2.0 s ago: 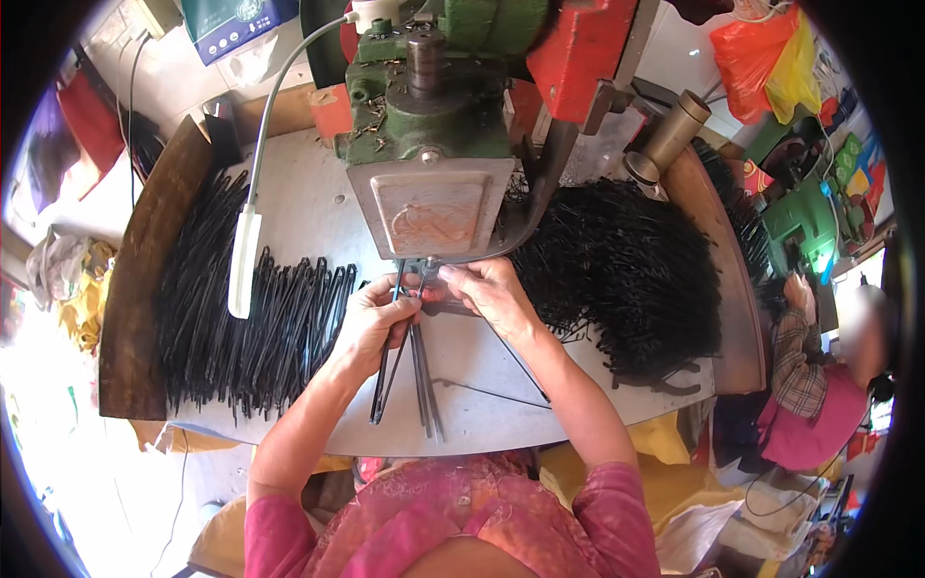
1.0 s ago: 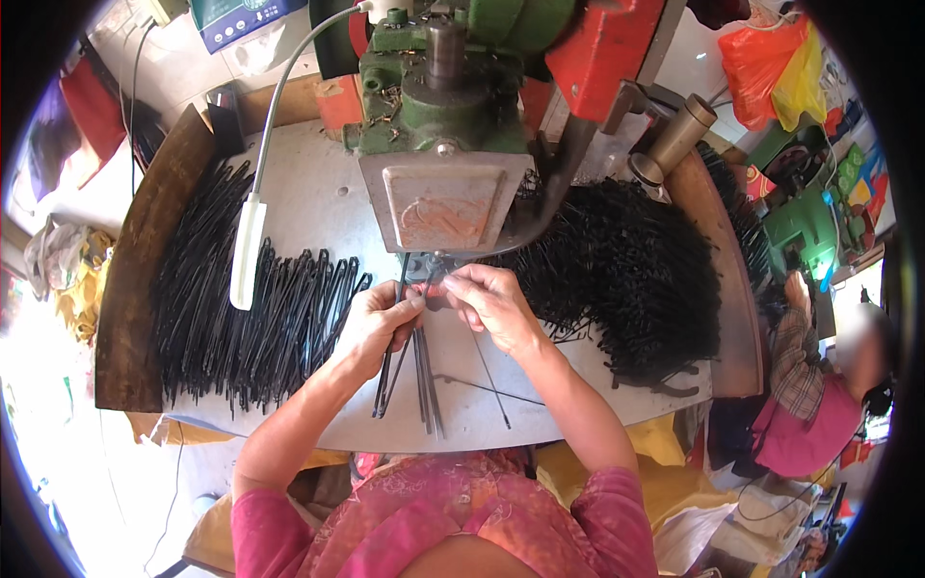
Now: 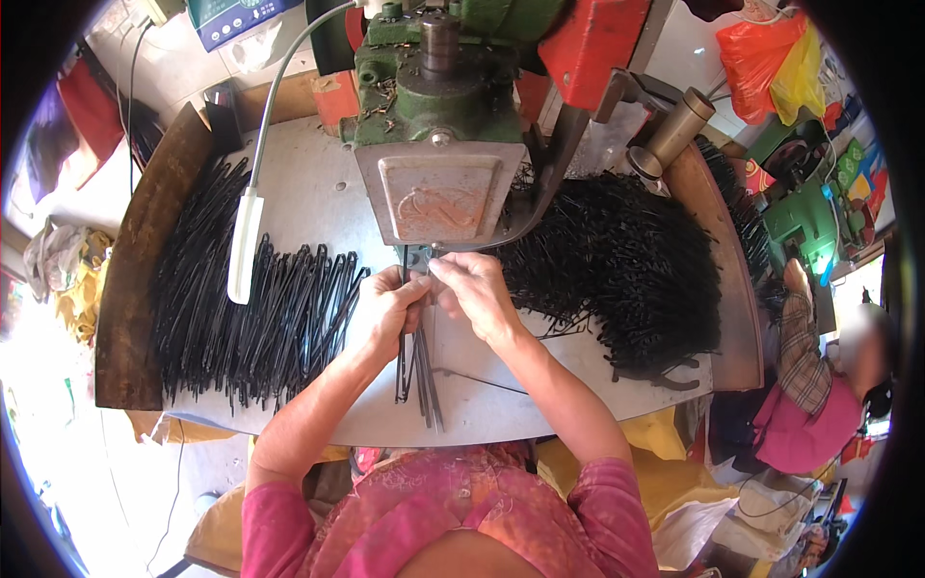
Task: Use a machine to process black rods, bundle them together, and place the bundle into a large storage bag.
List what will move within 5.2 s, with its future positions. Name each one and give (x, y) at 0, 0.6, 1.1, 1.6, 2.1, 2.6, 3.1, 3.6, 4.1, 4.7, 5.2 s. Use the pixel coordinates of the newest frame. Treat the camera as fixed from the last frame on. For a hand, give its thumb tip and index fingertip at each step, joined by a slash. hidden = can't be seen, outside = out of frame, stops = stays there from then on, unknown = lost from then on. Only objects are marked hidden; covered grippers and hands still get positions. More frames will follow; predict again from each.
black folding rib assembly: (405, 329) (343, 336) hidden hidden hidden hidden hidden hidden hidden hidden hidden
black channel rod: hidden hidden hidden hidden (449, 334) (396, 319) (371, 302) (380, 297) stops
left hand: (427, 277)/(424, 285) (345, 298)/(335, 282) (447, 326)/(460, 310) (447, 326)/(455, 314) (472, 329)/(472, 318) (431, 301)/(429, 302) (411, 285)/(412, 289) (397, 292)/(404, 277) (404, 284)/(409, 270) (401, 281)/(409, 265) (408, 289)/(406, 289)
right hand: (435, 263)/(428, 273) (529, 280)/(525, 285) (519, 289)/(518, 283) (524, 274)/(532, 273) (516, 312)/(516, 304) (473, 304)/(468, 295) (477, 281)/(473, 285) (450, 271)/(448, 269) (449, 270)/(444, 271) (450, 268)/(446, 272) (441, 272)/(438, 282)

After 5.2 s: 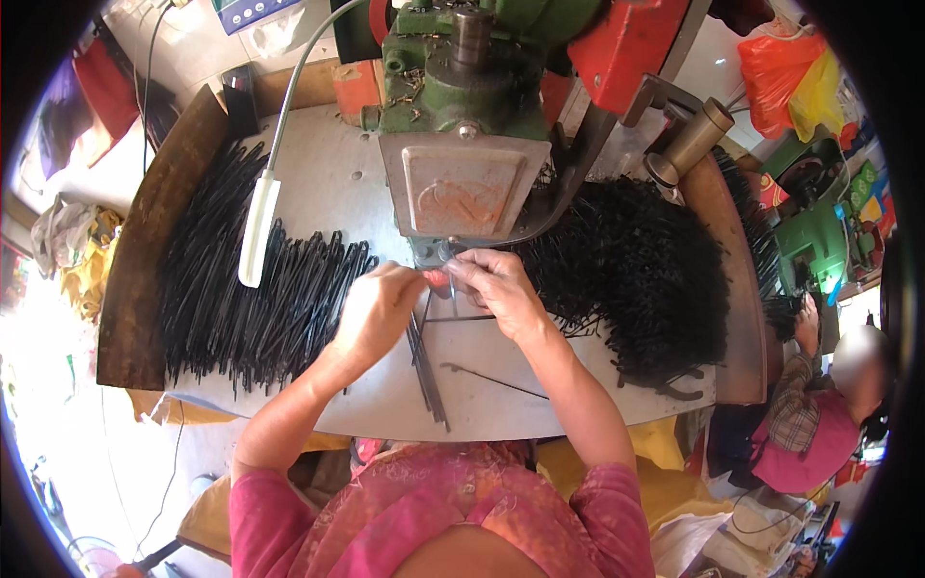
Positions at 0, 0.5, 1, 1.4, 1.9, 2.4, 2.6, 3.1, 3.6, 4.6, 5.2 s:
black channel rod: (397, 290) (527, 269) (527, 259) hidden hidden hidden hidden hidden hidden hidden hidden
black channel rod: (418, 354) (410, 346) (395, 326) (393, 287) (396, 283) (397, 283) (396, 282) (407, 348) (422, 329) (435, 247) (435, 248)
left hand: (420, 281)/(418, 281) (389, 292)/(378, 294) (403, 279)/(400, 281) (421, 270)/(424, 251) (420, 270)/(423, 254) (420, 270)/(426, 254) (411, 273)/(424, 251) (425, 324)/(425, 337) (437, 317)/(434, 336) (415, 235)/(424, 247) (415, 237)/(426, 248)
right hand: (455, 266)/(451, 276) (505, 260)/(500, 267) (508, 253)/(503, 254) (492, 246)/(489, 243) (485, 240)/(484, 237) (484, 240)/(484, 237) (497, 247)/(496, 244) (439, 297)/(442, 296) (476, 276)/(462, 277) (508, 235)/(499, 235) (506, 239)/(498, 239)

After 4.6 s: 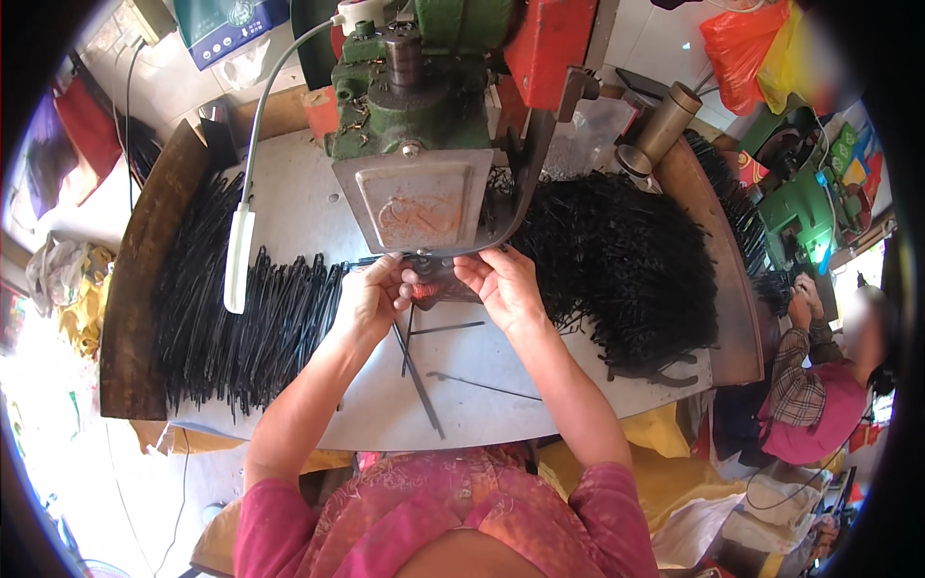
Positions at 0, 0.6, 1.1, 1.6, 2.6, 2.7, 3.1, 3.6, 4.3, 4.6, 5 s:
black channel rod: (412, 260) (412, 261) (395, 263) (387, 334) (385, 338) (385, 338) (388, 339) (394, 336) (399, 333) (397, 334) (350, 331)
thin black wire rod: hidden hidden hidden (615, 289) (501, 341) (501, 340) (497, 342) (465, 349) (441, 347) (428, 343) hidden
left hand: (392, 250)/(403, 261) (392, 252)/(405, 262) (384, 255)/(396, 264) (404, 282)/(405, 282) (415, 296)/(415, 278) (416, 296)/(416, 278) (415, 294)/(415, 287) (421, 289)/(419, 299) (420, 281)/(421, 291) (418, 282)/(417, 294) (382, 284)/(375, 296)
right hand: (483, 241)/(475, 243) (481, 246)/(474, 246) (502, 271)/(506, 258) (615, 295)/(611, 290) (440, 263)/(441, 280) (439, 263)/(440, 280) (436, 264)/(435, 279) (436, 271)/(435, 286) (428, 266)/(425, 281) (429, 271)/(424, 282) (489, 285)/(485, 290)

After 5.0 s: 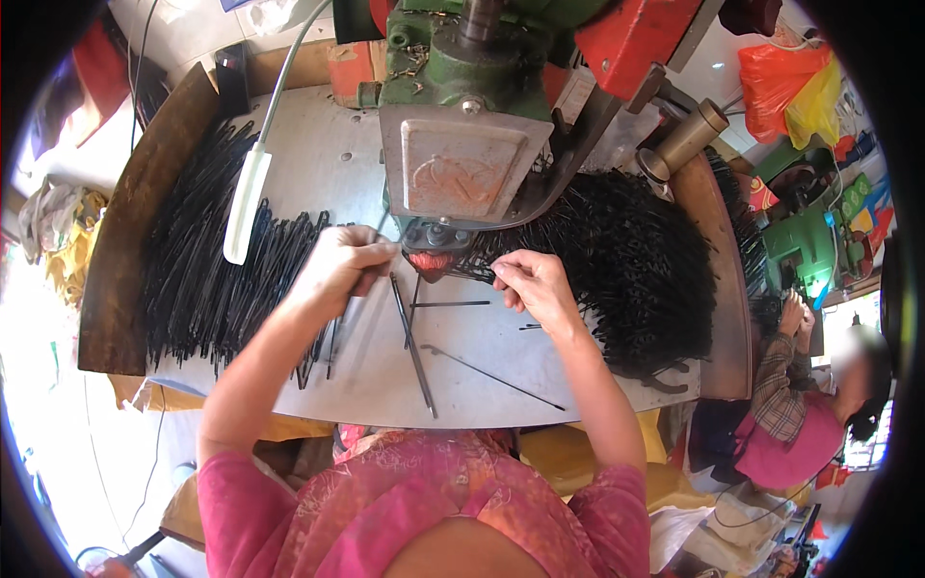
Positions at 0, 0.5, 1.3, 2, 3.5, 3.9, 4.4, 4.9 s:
black channel rod: (413, 308) (411, 304) (372, 284) (383, 267) (392, 262) stops
left hand: (390, 251)/(381, 262) (419, 309)/(402, 303) (389, 266)/(387, 273) (404, 252)/(405, 244) (416, 254)/(419, 241) (415, 253)/(419, 237) stops
right hand: (499, 266)/(494, 270) (495, 280)/(493, 277) (498, 296)/(501, 293) (476, 253)/(476, 250) (470, 230)/(472, 226) stops

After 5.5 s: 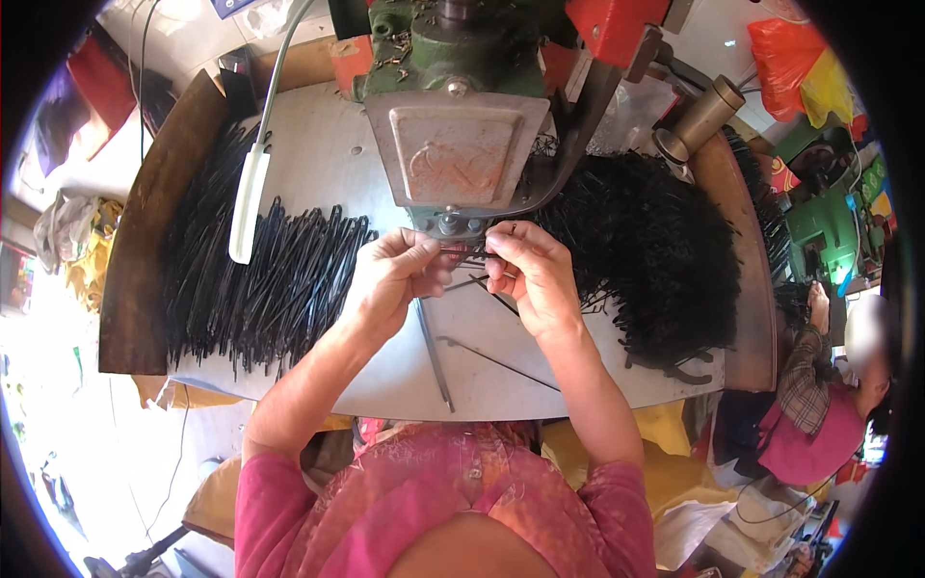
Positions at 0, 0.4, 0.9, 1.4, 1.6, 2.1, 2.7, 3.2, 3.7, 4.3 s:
black channel rod: (448, 249) (538, 290) (509, 271) (484, 265) (483, 263) (482, 263) hidden hidden hidden hidden
black channel rod: (431, 345) (423, 335) (393, 271) (396, 263) (397, 262) (400, 262) (403, 294) (421, 315) (448, 245) (436, 217)
left hand: (433, 240)/(436, 250) (414, 298)/(390, 299) (414, 260)/(412, 247) (420, 245)/(422, 234) (421, 245)/(424, 233) (424, 245)/(426, 230) (411, 278)/(410, 294) (435, 301)/(432, 320) (441, 293)/(432, 261) (417, 208)/(425, 219)
right hand: (495, 240)/(490, 236) (506, 286)/(512, 288) (487, 256)/(495, 270) (467, 233)/(459, 245) (464, 232)/(457, 243) (465, 234)/(465, 246) (447, 234)/(444, 248) (477, 263)/(460, 262) (506, 231)/(496, 231) (511, 210)/(499, 211)

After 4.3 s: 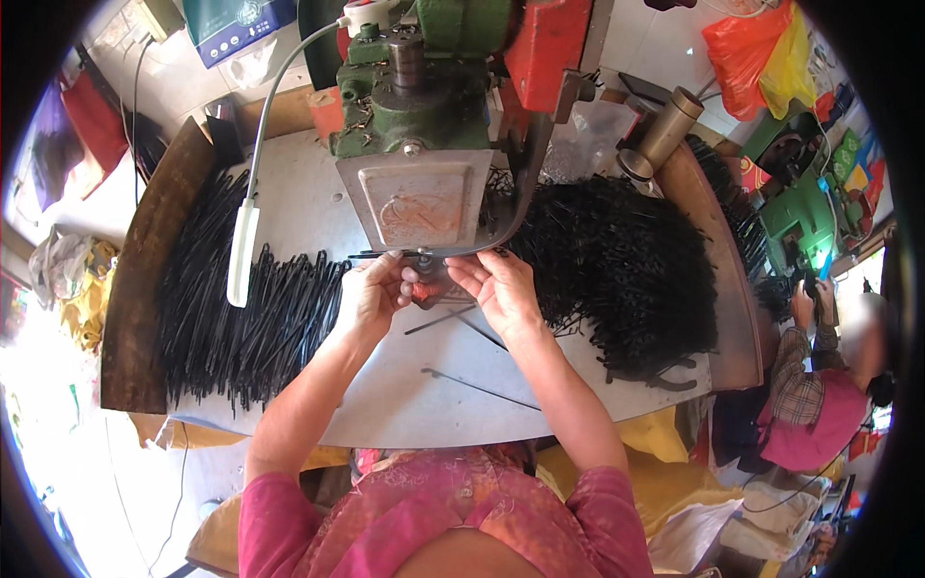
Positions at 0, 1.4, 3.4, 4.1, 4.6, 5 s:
black channel rod: (412, 256) (410, 258) hidden (390, 334) (400, 332) (402, 331)
thin black wire rod: hidden hidden (495, 342) (469, 350) (451, 350) (448, 349)
left hand: (395, 249)/(403, 259) (376, 254)/(387, 258) unknown
right hand: (482, 244)/(472, 245) (492, 261)/(487, 258) (437, 263)/(436, 279) (439, 280)/(437, 292) (433, 272)/(430, 288) (431, 270)/(428, 283)

